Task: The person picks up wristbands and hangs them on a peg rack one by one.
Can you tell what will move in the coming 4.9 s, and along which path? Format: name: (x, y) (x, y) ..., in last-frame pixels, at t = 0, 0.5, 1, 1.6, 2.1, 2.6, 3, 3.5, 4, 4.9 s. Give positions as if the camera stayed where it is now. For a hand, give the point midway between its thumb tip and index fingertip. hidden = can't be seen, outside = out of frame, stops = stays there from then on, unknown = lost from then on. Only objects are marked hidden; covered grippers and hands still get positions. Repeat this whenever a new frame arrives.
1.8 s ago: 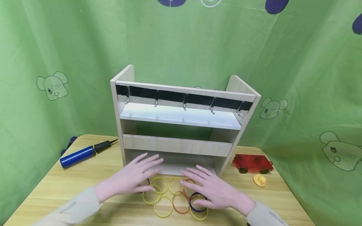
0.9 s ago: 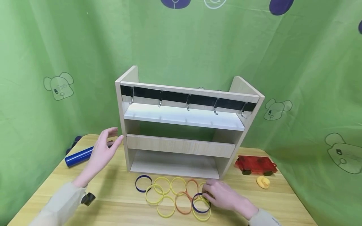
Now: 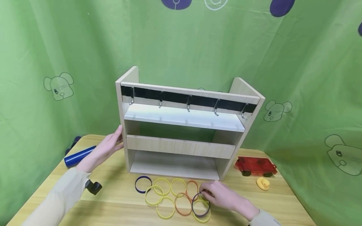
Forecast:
blue wristband: (201, 205) (196, 195) (185, 165) (146, 119) (135, 110) stops
right hand: (209, 193) (206, 186) (196, 158) (159, 110) (145, 100) (145, 103) (150, 105) (181, 140) (212, 175) (218, 182)

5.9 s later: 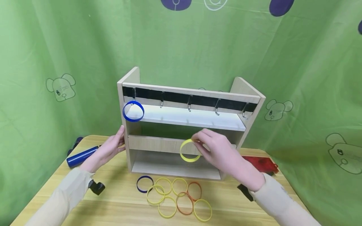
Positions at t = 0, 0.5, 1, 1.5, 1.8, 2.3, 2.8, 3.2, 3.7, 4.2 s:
yellow wristband: (191, 151) (172, 124) (163, 114) stops
yellow wristband: (203, 210) (203, 210) (203, 210) (203, 210) (203, 210) (203, 210) (203, 210) (202, 210) (202, 196) (199, 152)
right hand: (202, 142) (183, 113) (173, 105) (176, 112) (187, 137) (205, 185) (210, 198) (211, 198) (210, 183) (210, 143)

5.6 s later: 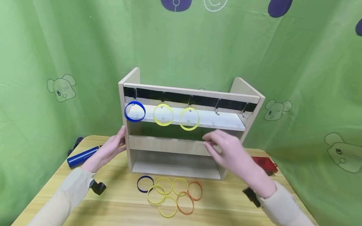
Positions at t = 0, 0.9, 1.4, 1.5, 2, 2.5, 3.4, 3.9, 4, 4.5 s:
orange wristband: (195, 191) (195, 191) (196, 191) (196, 190) (203, 183) (216, 146) (214, 123) stops
right hand: (212, 142) (208, 183) (208, 182) (209, 181) (212, 172) (228, 137) (231, 115) (210, 164) (205, 176) (198, 195)

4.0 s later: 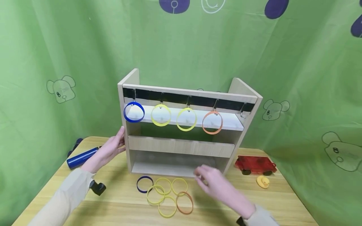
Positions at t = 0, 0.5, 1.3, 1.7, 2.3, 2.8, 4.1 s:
orange wristband: (184, 203) (185, 203) (198, 190) (216, 156) (244, 122) (239, 125) (239, 125)
right hand: (204, 175) (197, 195) (207, 180) (228, 149) (258, 115) (260, 121) (195, 184)

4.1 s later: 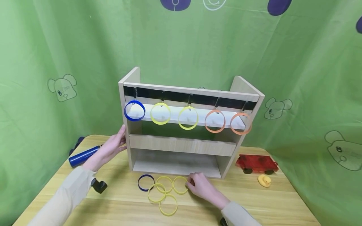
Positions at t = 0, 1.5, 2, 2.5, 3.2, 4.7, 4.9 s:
yellow wristband: (180, 185) (170, 155) (141, 121) (136, 112) stops
yellow wristband: (169, 205) (169, 205) (169, 205) (169, 205) (169, 205) (173, 199) (176, 195)
right hand: (196, 182) (181, 146) (153, 110) (147, 100) (160, 129) (185, 187) (187, 183)

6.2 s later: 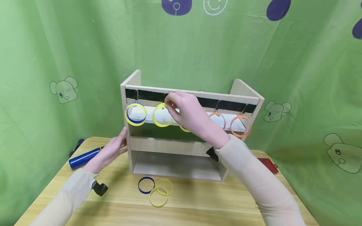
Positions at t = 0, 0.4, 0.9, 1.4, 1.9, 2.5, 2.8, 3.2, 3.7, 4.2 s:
yellow wristband: (158, 196) (158, 196) (158, 196) (158, 196) (159, 196) (164, 191) (174, 172) (187, 139) (190, 119) (188, 120)
right hand: (176, 105) (176, 109) (178, 150) (174, 183) (172, 186) (175, 180) (183, 164) (198, 130) (202, 109) (205, 111)

